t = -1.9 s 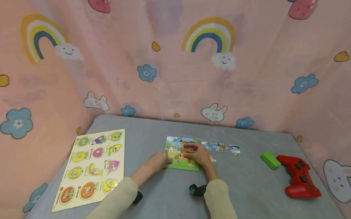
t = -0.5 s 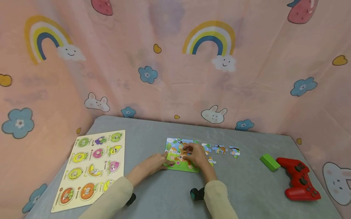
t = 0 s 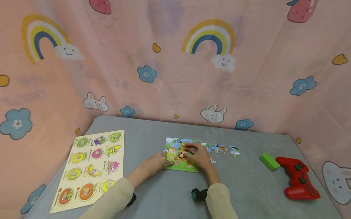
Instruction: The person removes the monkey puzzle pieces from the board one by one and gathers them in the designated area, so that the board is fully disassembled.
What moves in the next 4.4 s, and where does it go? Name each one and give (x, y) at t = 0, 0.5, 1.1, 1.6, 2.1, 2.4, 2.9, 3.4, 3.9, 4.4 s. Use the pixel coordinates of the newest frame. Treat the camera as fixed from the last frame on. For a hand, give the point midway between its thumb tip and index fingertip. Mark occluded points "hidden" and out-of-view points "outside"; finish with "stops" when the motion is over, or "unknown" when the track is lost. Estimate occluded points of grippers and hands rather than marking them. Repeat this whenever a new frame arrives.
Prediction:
monkey face puzzle piece: (183, 153) (187, 155) (200, 159) (210, 161) (219, 161) (222, 162) stops
right hand: (189, 149) (195, 151) (206, 156) (216, 158) (225, 159) (229, 159) (228, 159) (229, 157) (216, 153) (199, 152)

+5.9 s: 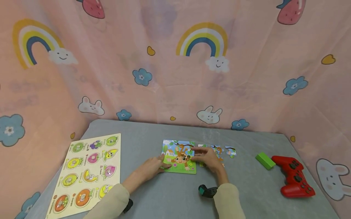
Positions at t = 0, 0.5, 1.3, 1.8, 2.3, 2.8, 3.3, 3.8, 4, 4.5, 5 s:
tree and monkey ear puzzle piece: (189, 155) (194, 155) (210, 157) (219, 159) (228, 161) (233, 163) stops
right hand: (196, 153) (201, 153) (217, 156) (226, 158) (235, 160) (239, 161) (239, 162) (239, 162) (239, 163) (244, 154) (223, 151)

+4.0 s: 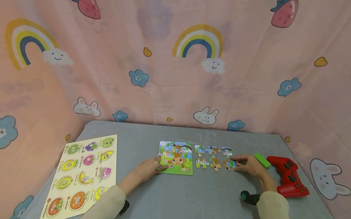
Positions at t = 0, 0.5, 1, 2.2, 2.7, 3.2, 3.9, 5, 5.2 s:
green flower corner puzzle piece: (165, 164) (165, 164) (165, 164) (165, 164) (164, 165) (164, 165) (164, 163) (195, 176) (198, 178)
left hand: (171, 169) (170, 169) (170, 169) (168, 167) (163, 171) stops
right hand: (235, 163) (240, 154) (219, 151) (171, 161) (171, 163) (170, 164) (170, 162) (202, 173) (205, 175)

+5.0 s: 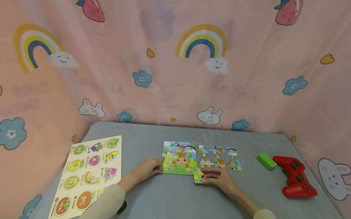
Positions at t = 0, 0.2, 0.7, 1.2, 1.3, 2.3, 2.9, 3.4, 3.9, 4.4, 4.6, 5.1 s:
green flower corner puzzle piece: (200, 176) (202, 178) (207, 176) stops
right hand: (207, 174) (209, 175) (214, 175) (212, 176) (212, 177) (213, 172) (189, 159) (186, 163) (185, 166) (183, 166) (182, 165) (186, 162)

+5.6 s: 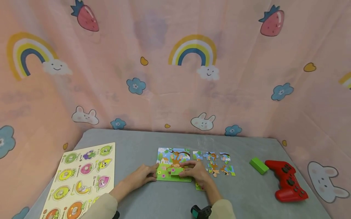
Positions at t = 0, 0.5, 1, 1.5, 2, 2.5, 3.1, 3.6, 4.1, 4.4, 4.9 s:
green grass edge puzzle piece: (177, 170) (182, 170) (189, 170) (200, 173) (209, 179) (216, 182) (217, 184) stops
right hand: (185, 169) (190, 168) (197, 168) (207, 172) (216, 177) (223, 178) (223, 181) (222, 183) (223, 181) (217, 169) (192, 169)

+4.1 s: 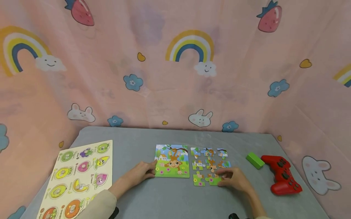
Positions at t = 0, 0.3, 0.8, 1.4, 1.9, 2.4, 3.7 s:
green monkey hand corner puzzle piece: (183, 170) (183, 170) (183, 170) (183, 169) (182, 168) (188, 169) (217, 174)
right hand: (221, 176) (215, 165) (190, 165) (185, 169) (186, 166) (196, 167) (222, 173)

